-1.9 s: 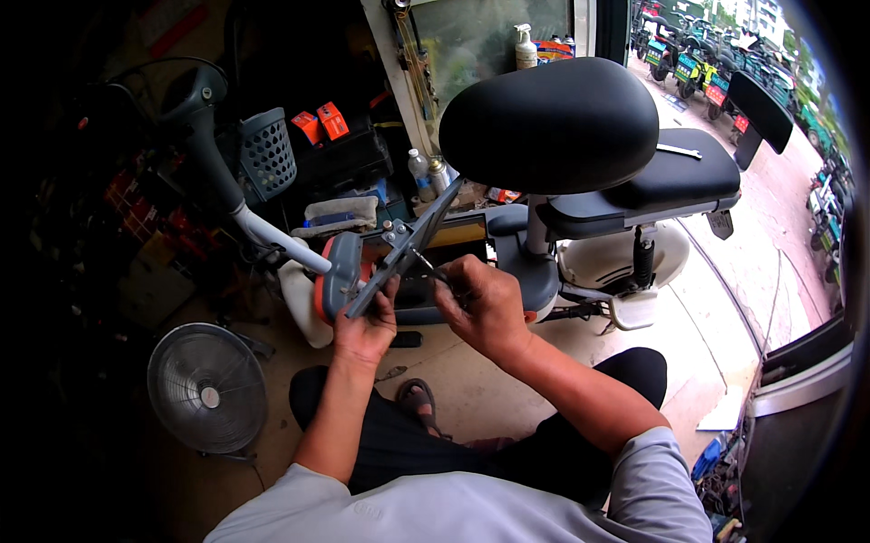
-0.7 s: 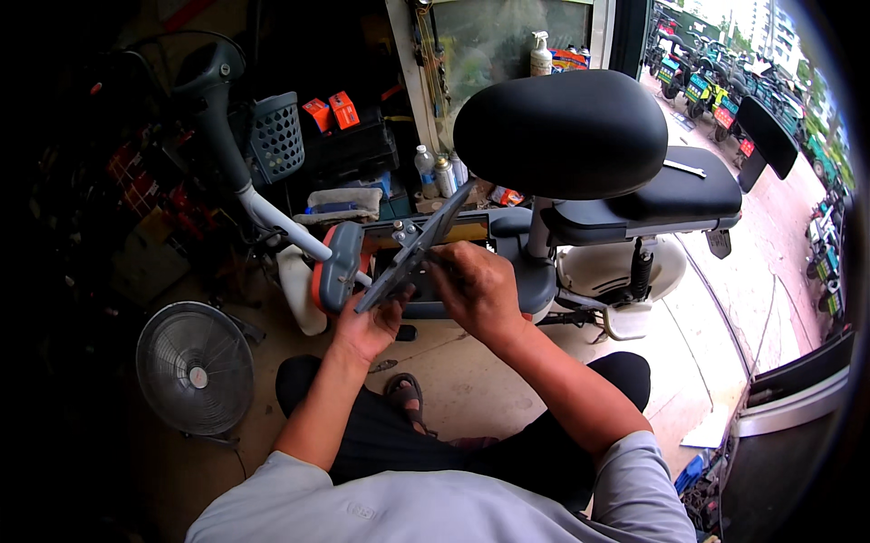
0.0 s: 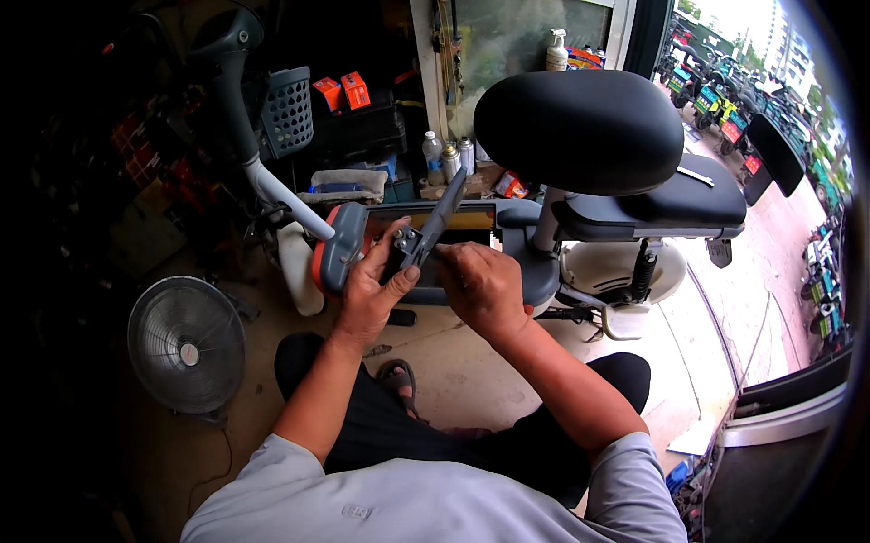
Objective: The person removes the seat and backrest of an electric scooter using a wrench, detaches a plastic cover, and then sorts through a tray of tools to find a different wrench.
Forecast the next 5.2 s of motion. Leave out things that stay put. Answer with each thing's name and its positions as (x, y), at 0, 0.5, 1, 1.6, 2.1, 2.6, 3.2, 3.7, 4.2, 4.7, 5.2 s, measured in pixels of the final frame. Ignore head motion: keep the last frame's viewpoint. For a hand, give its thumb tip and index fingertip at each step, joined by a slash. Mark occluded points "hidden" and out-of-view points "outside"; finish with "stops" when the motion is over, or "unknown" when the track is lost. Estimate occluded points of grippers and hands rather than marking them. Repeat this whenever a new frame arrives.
dark ribbed plastic cover with lock: (428, 233) (428, 236) (435, 238) (428, 236) (431, 233) (433, 240) (430, 230) (435, 234) (441, 236) (440, 240) (467, 251)
bunch of keys with black fob: (446, 263) (465, 299) (455, 288) (442, 266) (459, 296) (461, 297) (463, 299) (447, 269) (439, 262) (444, 268) (471, 286)
left hand: (419, 270)/(406, 221) (416, 275)/(406, 224) (420, 279)/(411, 225) (421, 275)/(408, 226) (419, 274)/(407, 226) (421, 277)/(412, 228) (419, 273)/(407, 224) (422, 275)/(410, 226) (414, 269)/(406, 227) (421, 273)/(411, 230) (453, 293)/(443, 244)
right hand: (442, 264)/(446, 252) (446, 258)/(436, 285) (436, 274)/(437, 287) (438, 273)/(441, 266) (461, 245)/(436, 286) (456, 251)/(434, 283) (462, 255)/(432, 267) (452, 269)/(441, 259) (447, 281)/(449, 256) (449, 285)/(450, 260) (472, 301)/(472, 273)

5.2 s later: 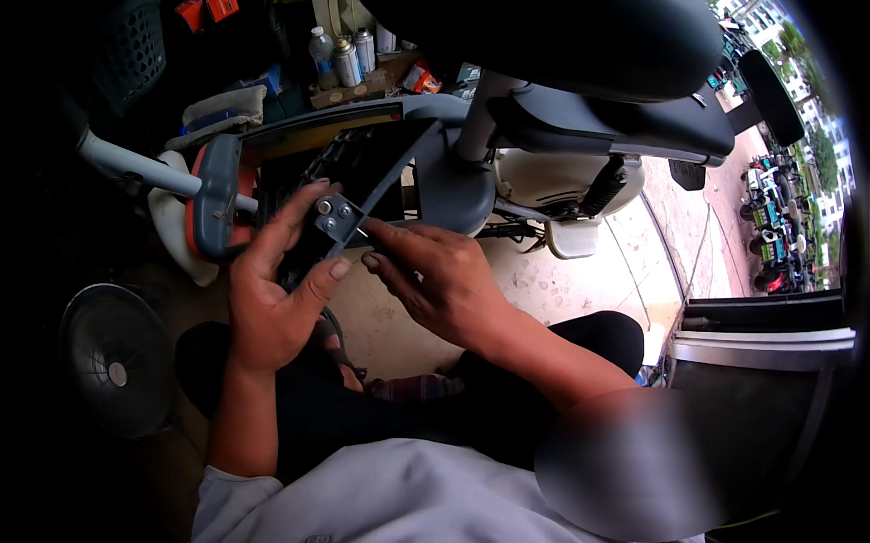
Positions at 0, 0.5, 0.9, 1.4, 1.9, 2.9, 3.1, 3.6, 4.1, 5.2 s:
dark ribbed plastic cover with lock: (356, 190) (353, 210) (349, 214) (344, 211) (339, 213) (344, 216) (342, 217) (346, 220) (301, 233) (301, 233)
bunch of keys with black fob: (371, 240) (390, 281) (386, 278) (386, 281) (378, 302) (453, 225) (611, 214) (681, 56) (673, 83) (673, 83)
left hand: (344, 263)/(317, 186) (352, 268)/(348, 201) (332, 253)/(333, 208) (334, 258)/(341, 223) (334, 258)/(334, 222) (325, 253)/(309, 203) (321, 253)/(306, 203) (337, 254)/(327, 203) (285, 245)/(275, 194) (238, 374)/(244, 350)
right hand: (377, 263)/(369, 221) (380, 268)/(379, 254) (381, 249)/(374, 251) (380, 265)/(382, 272) (372, 298)/(373, 298) (467, 188)/(454, 188) (612, 157)/(588, 149) (676, 58)/(677, 54) (691, 133)/(712, 118) (575, 301)/(569, 287)

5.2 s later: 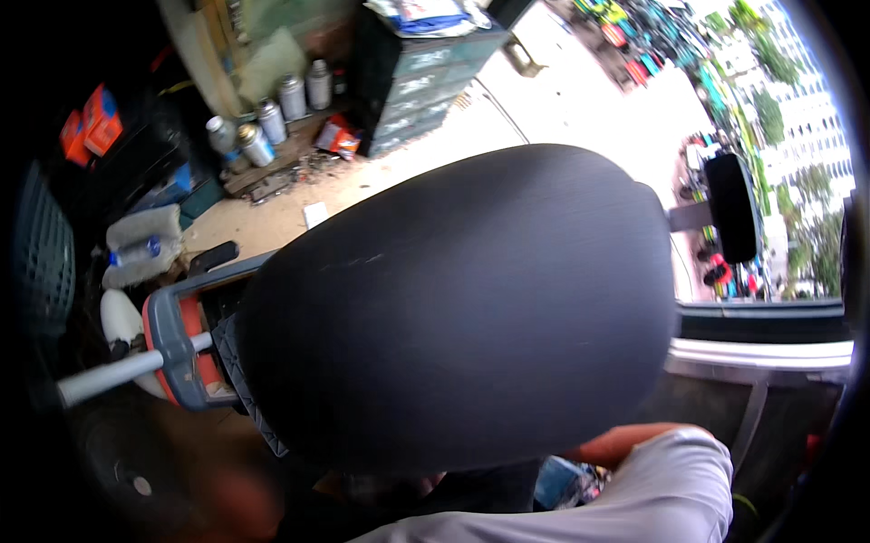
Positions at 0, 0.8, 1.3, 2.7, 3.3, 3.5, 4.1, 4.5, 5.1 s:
left hand: (268, 504)/(264, 487) outside outside outside unknown
right hand: (497, 418)/(493, 404) (485, 510)/(499, 476) (619, 277)/(622, 206) unknown

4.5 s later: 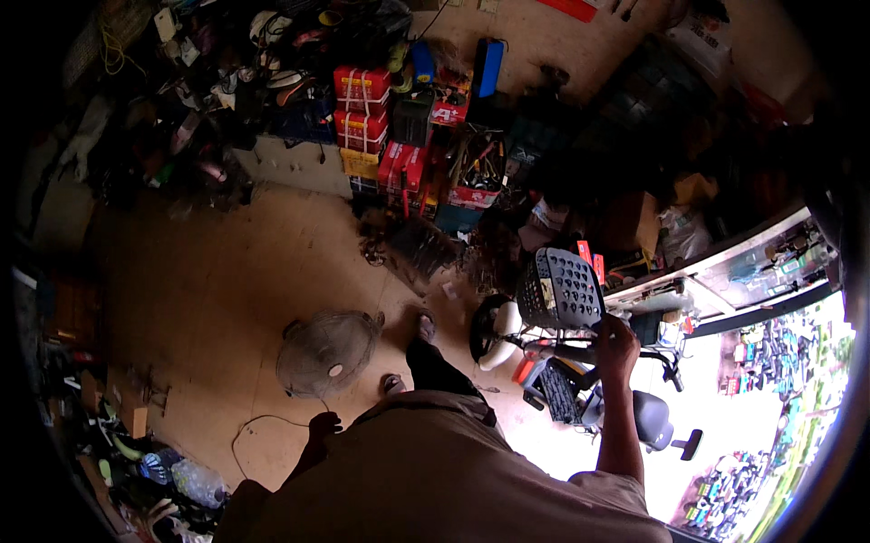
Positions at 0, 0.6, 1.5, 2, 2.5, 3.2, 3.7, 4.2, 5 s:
T-handle socket wrench: hidden hidden (456, 173) (456, 173) (455, 161) (451, 156) (455, 164) (468, 167) (497, 153)
claw hammer with wooden handle: hidden hidden (449, 194) (449, 194) (442, 194) (438, 189) (442, 191) (455, 175) hidden
left hand: (331, 411)/(336, 411) (340, 351)/(342, 353) (374, 224)/(372, 229) (454, 168)/(450, 161) (471, 161)/(459, 149) (470, 168)/(457, 148) (452, 165)/(445, 160) (461, 172)/(456, 165) (476, 175)/(467, 156)
right hand: (605, 323)/(605, 318) (543, 264)/(546, 253) (494, 175)/(502, 174) (488, 177)/(501, 173) (481, 172)/(490, 174) (474, 168)/(483, 163) (490, 167)/(493, 167) (472, 172)/(470, 169) (488, 156)/(494, 163)

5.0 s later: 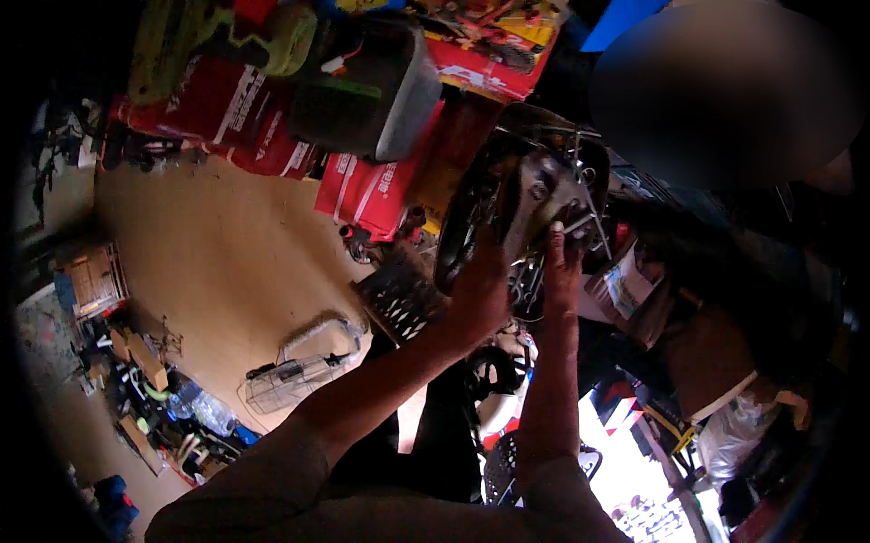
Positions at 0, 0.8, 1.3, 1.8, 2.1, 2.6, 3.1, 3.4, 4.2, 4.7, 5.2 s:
large silver adjustable wrench: (523, 217) (526, 244) (469, 264) (540, 290) (593, 318) (604, 295) (564, 213) (566, 216) (548, 208) (508, 179) (489, 178)
T-handle socket wrench: (578, 225) (581, 206) (557, 182) (498, 188) (498, 188) (494, 192) (513, 194) (495, 190) (506, 180) (492, 161) (487, 161)
claw hammer with wooden handle: hidden hidden (526, 201) (495, 205) (495, 205) (495, 205) (495, 195) (467, 234) (484, 252) hidden hidden
yellow-handled screwdriver: hidden hidden (565, 195) (568, 196) (568, 196) (568, 196) (565, 194) (563, 193) (547, 188) (523, 188) hidden
left hand: (502, 282)/(498, 228) (498, 314)/(498, 255) (454, 340)/(462, 307) (499, 350)/(512, 309) (505, 296)/(504, 250) (453, 226)/(454, 203) (514, 234)/(501, 206) (484, 225)/(483, 206) (504, 212)/(500, 198) (493, 205)/(490, 195) (487, 200)/(480, 195)
right hand: (552, 229)/(566, 222) (538, 236)/(575, 210) (507, 227)/(552, 194) (531, 308)/(535, 286) (590, 314)/(588, 309) (576, 318)/(582, 305) (520, 246)/(567, 228) (521, 240)/(556, 226) (496, 230)/(516, 233) (461, 251)/(496, 214) (536, 234)/(562, 225)

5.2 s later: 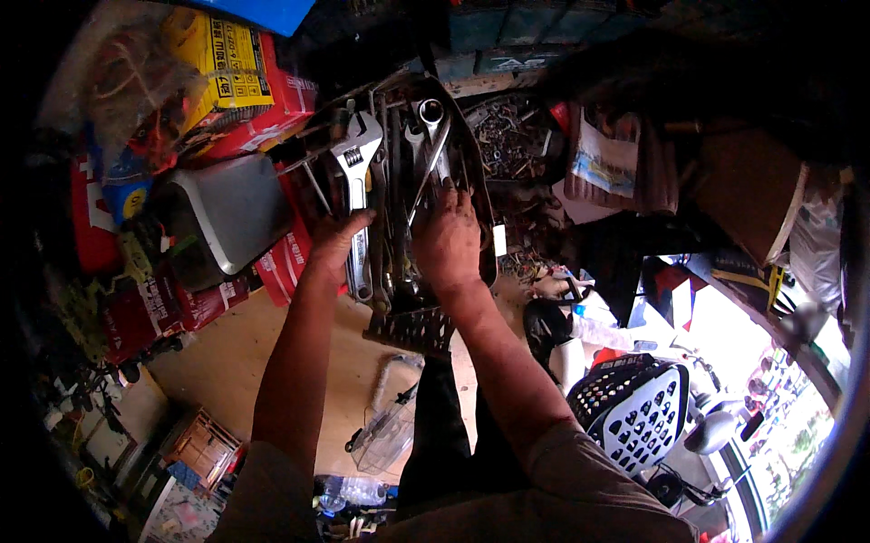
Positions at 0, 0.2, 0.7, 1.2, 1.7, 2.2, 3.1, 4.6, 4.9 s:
T-handle socket wrench: (319, 193) (319, 194) (318, 193) (321, 193) (319, 192) (320, 190) (321, 189) (420, 241) (424, 241)
left hand: (367, 212)/(367, 208) (368, 213)/(368, 207) (357, 211)/(364, 206) (361, 210)/(362, 203) (368, 210)/(361, 198) (362, 209)/(366, 201) (372, 210)/(372, 207) (415, 316)/(418, 309) (444, 301)/(440, 300)
right hand: (422, 209)/(443, 179) (416, 204)/(439, 189) (374, 251)/(390, 229) (419, 200)/(454, 173) (416, 179)/(449, 171) (399, 191)/(428, 181) (469, 157)/(469, 138) (394, 188)/(418, 185) (403, 188)/(404, 166)

